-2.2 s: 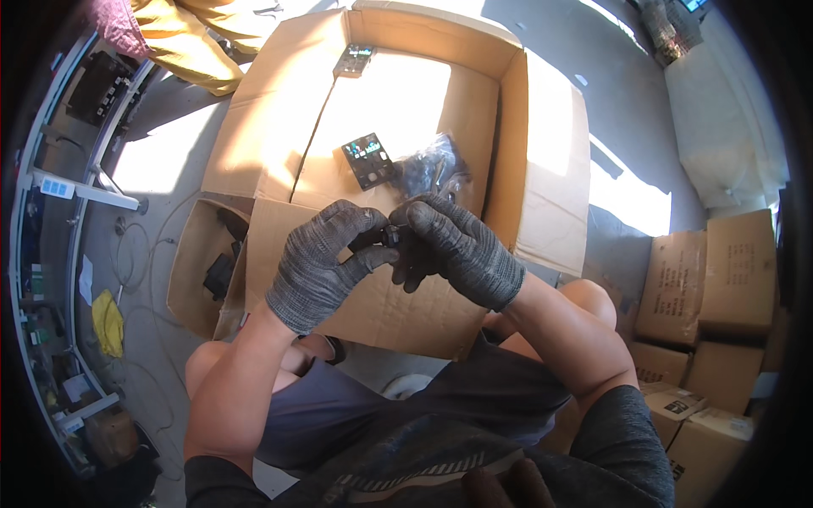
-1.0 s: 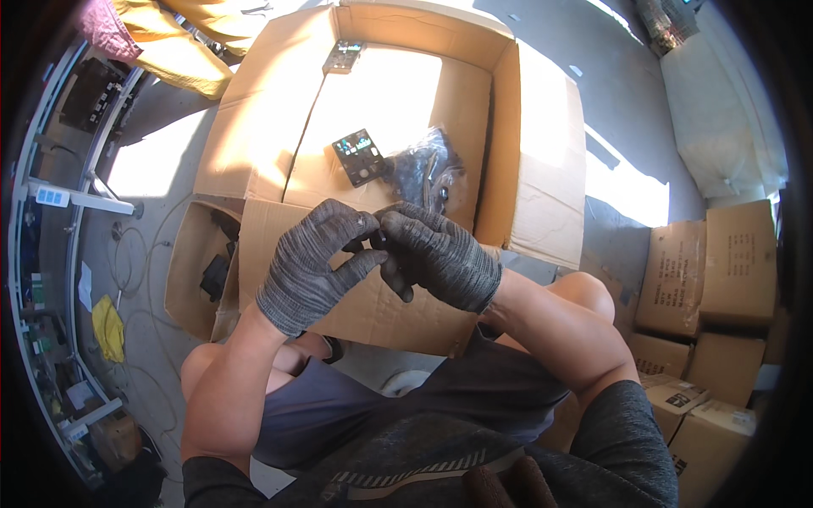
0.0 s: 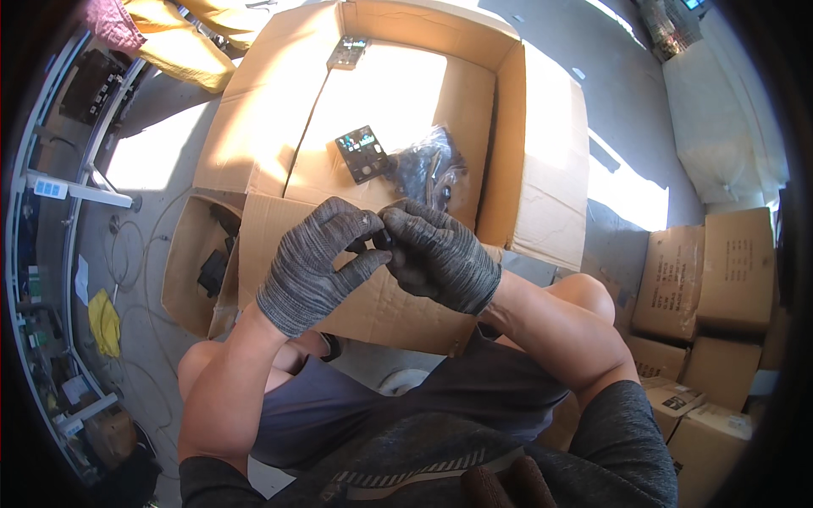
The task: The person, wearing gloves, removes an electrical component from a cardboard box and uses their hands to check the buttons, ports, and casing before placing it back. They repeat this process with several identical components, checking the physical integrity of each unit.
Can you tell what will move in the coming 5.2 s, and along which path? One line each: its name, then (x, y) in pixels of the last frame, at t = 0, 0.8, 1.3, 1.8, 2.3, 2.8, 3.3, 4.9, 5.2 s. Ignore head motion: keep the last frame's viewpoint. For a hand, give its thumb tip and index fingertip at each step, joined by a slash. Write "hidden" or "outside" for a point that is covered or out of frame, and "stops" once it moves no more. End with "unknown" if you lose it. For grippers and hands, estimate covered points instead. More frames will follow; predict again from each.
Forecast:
black plastic cable gland: (382, 239) (383, 234) (382, 232) (384, 230) (382, 237) (371, 223) (382, 230) (391, 239) (388, 235)
black ring lock nut: hidden hidden hidden (352, 208) (364, 220) (347, 208) (361, 216) (371, 230) (363, 227)
left hand: (383, 253)/(379, 222) (377, 249)/(374, 217) (375, 247)/(372, 216) (364, 229)/(358, 209) (367, 231)/(359, 213) (353, 215)/(347, 208) (365, 225)/(357, 212) (373, 248)/(363, 218) (368, 241)/(357, 215)
right hand: (397, 200)/(386, 231) (394, 222)/(380, 236) (399, 209)/(382, 224) (382, 241)/(380, 224) (375, 255)/(377, 220) (399, 234)/(393, 200) (398, 246)/(390, 212) (400, 245)/(390, 250) (405, 225)/(391, 222)

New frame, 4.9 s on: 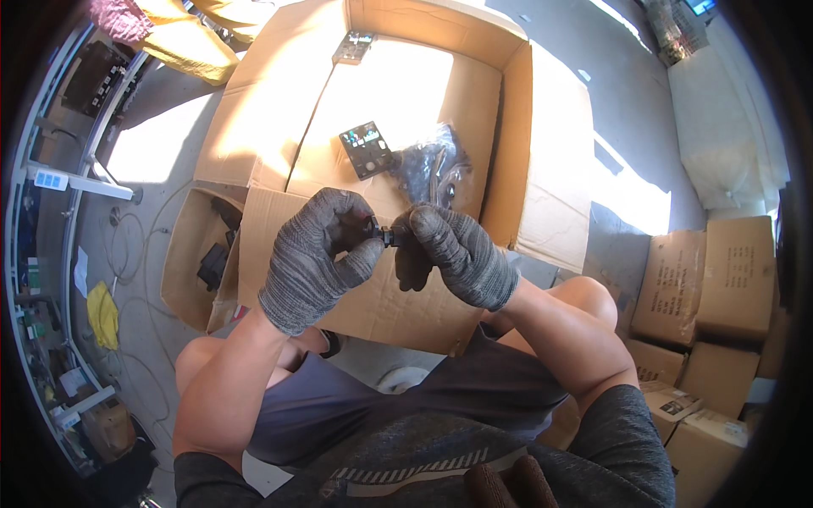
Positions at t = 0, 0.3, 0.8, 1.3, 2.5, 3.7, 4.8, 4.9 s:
black plastic cable gland: (395, 236) (392, 231) hidden hidden hidden (393, 188) (398, 211) (401, 213)
black ring lock nut: (375, 226) (367, 223) (326, 182) (348, 176) hidden hidden hidden hidden
black casing with circuit board: (368, 150) (368, 150) (374, 147) (361, 157) (354, 179) (339, 189) (349, 201) (354, 203)
left hand: (377, 244)/(367, 214) (371, 237)/(361, 211) (332, 199)/(318, 174) (352, 188)/(339, 169) (374, 200)/(373, 196) (349, 203)/(360, 187) (369, 222)/(367, 170) (368, 225)/(375, 202)
right hand: (404, 242)/(394, 247) (409, 221)/(395, 218) (397, 142)/(409, 139) (400, 166)/(408, 162) (372, 220)/(396, 184) (404, 201)/(399, 167) (405, 195)/(400, 218) (404, 212)/(400, 214)

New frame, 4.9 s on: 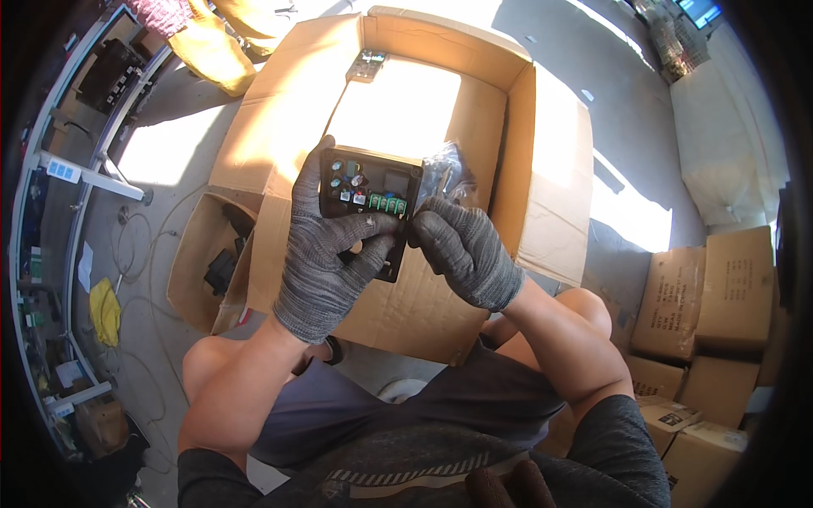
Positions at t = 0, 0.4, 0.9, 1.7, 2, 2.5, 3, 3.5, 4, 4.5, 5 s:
black plastic cable gland: (410, 223) (420, 231) (419, 228) (418, 225) (420, 230) (423, 239) (425, 233) (423, 232) (421, 231) (429, 235) hidden
black casing with circuit board: (366, 213) (367, 215) (367, 214) (362, 217) (368, 222) (370, 222) (376, 219) (377, 223) (367, 216) (379, 220) (379, 223)
left hand: (379, 234)/(386, 213) (392, 243)/(387, 223) (393, 243)/(394, 219) (393, 243)/(388, 219) (400, 248)/(397, 222) (401, 246)/(399, 222) (403, 247)/(400, 224) (404, 253)/(408, 209) (395, 243)/(396, 217) (399, 244)/(401, 224) (397, 243)/(390, 228)
right hand: (413, 222)/(409, 225) (413, 242)/(415, 216) (415, 218)/(414, 254) (413, 241)/(417, 211) (416, 238)/(420, 240) (408, 252)/(409, 221) (421, 253)/(420, 221) (422, 232)/(422, 264) (416, 248)/(427, 196) (420, 238)/(424, 217) (421, 245)/(420, 240)

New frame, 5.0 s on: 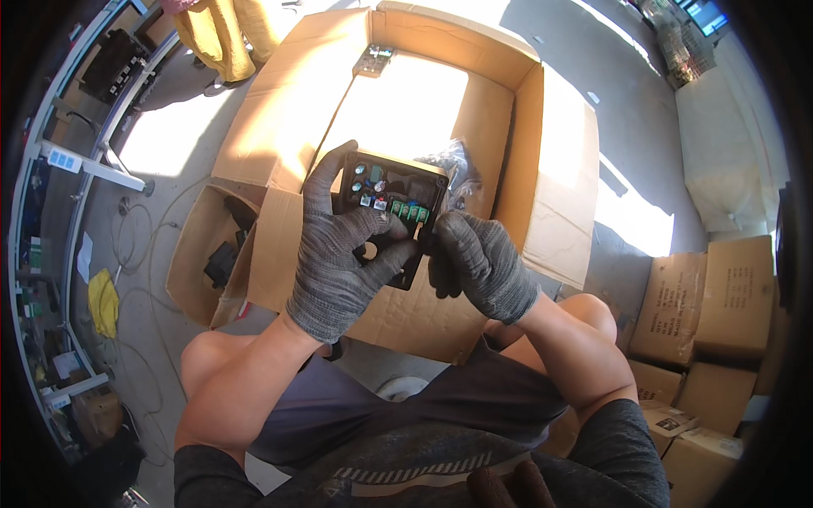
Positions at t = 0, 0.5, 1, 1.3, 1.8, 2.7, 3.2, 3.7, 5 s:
black plastic cable gland: hidden hidden hidden (433, 239) (354, 213) (264, 184) hidden hidden hidden
black casing with circuit board: (389, 218) (393, 219) (399, 224) (389, 229) (394, 235) (240, 201) (208, 262) hidden hidden
black casing with circuit board: (373, 61) (373, 61) (373, 61) (373, 61) (373, 61) (373, 61) (373, 61) (373, 61) (394, 206)
left hand: (405, 239)/(399, 224) (403, 241)/(403, 223) (406, 240)/(402, 222) (409, 251)/(399, 232) (410, 256)/(402, 239) (246, 203)/(244, 194) (208, 238)/(206, 228) (340, 203)/(340, 182) (386, 194)/(383, 181)
right hand: (430, 242)/(429, 237) (432, 241)/(432, 237) (441, 234)/(428, 259) (430, 251)/(437, 225) (432, 258)/(436, 245) (433, 251)/(434, 231) (431, 269)/(432, 248) (397, 116)/(402, 98) (506, 206)/(504, 202)

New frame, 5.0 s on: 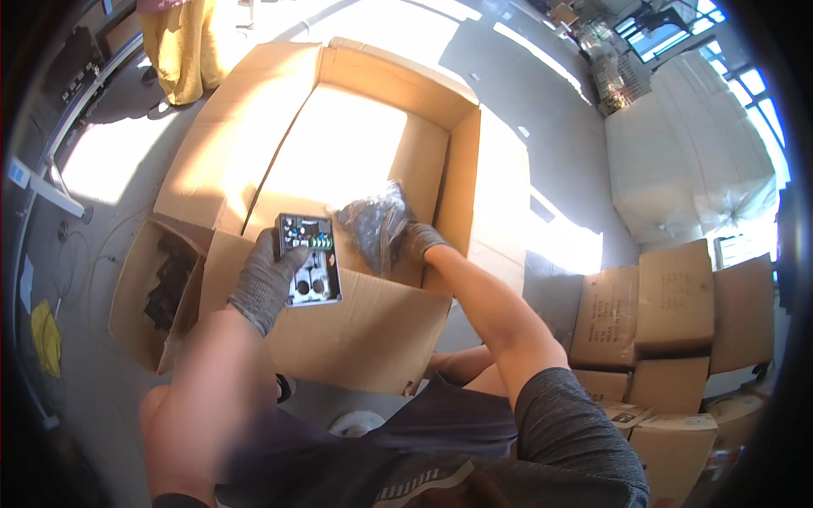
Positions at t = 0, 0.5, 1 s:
black casing with circuit board: (309, 259) (289, 256) (298, 265)
left hand: (304, 250)/(299, 238) (284, 234)/(277, 195) (336, 281)/(329, 256)
right hand: (412, 245)/(410, 242) (374, 234)/(380, 222) (337, 261)/(324, 260)

